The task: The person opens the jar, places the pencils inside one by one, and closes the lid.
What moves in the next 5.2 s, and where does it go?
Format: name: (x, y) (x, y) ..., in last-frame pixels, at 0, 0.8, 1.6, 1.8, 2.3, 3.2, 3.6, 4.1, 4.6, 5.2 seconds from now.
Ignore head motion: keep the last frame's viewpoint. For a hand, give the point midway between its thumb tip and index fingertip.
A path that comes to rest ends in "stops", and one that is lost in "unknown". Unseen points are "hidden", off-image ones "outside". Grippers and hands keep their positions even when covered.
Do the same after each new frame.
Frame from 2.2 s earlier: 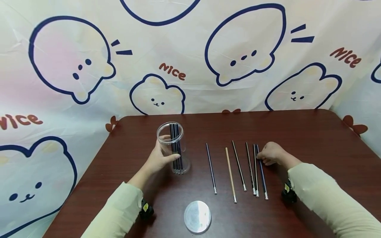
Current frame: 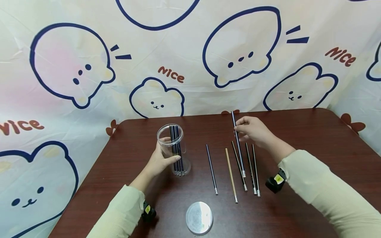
blue striped pencil: (238, 143) (213, 124) (190, 104) (185, 102) (175, 108) (170, 124) (172, 127) (175, 143) (175, 147) (175, 148)
right hand: (231, 126) (206, 108) (188, 87) (184, 85) (175, 92) (169, 109) (170, 109) (167, 114) (166, 116) (163, 119)

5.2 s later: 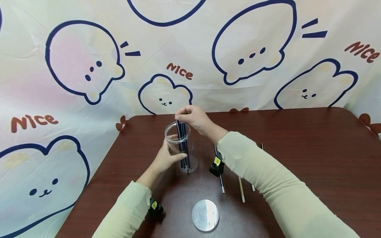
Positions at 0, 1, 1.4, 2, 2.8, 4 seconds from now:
black striped pencil: (268, 184) (268, 184) (268, 184) (268, 184) (268, 184) (266, 171)
right hand: (172, 117) (175, 119) (181, 117) (194, 123) (233, 140) (259, 154)

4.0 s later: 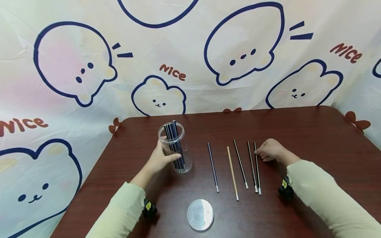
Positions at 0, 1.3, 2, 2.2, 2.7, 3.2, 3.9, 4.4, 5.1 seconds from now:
black striped pencil: (257, 168) (262, 162) (234, 144) (225, 135) (204, 114) (189, 103) (182, 103) (178, 121) (176, 129)
right hand: (252, 153) (250, 144) (225, 124) (217, 115) (198, 94) (188, 84) (179, 86) (172, 102) (166, 104)

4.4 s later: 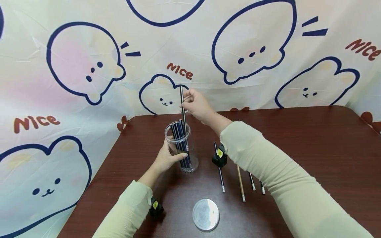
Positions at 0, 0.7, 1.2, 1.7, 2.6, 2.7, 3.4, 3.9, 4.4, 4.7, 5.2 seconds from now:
black striped pencil: (185, 120) (183, 128) (182, 133) (182, 135) (185, 142) stops
right hand: (178, 101) (173, 103) (169, 109) (167, 115) (169, 119) (169, 119) (167, 120) (177, 117) (204, 124) (221, 130) (245, 141)

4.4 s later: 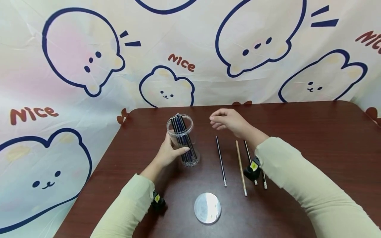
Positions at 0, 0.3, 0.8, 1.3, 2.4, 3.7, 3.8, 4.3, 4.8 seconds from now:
dark green pencil: (264, 178) (264, 178) (264, 178) (264, 178) (269, 162) (249, 148) (244, 144) (228, 129) (218, 105)
right hand: (206, 118) (223, 125) (248, 136) (256, 144) (257, 146) (242, 122) (238, 119) (224, 101) (222, 78)

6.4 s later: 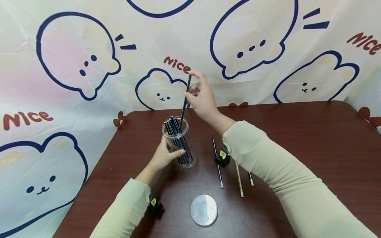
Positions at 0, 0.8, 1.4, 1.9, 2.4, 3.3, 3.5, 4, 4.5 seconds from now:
dark green pencil: (185, 106) (175, 126) (179, 137) (181, 140) (179, 139) (179, 142) stops
right hand: (183, 83) (169, 103) (170, 113) (169, 115) (167, 111) (169, 117) (172, 114) (196, 114) (221, 128)

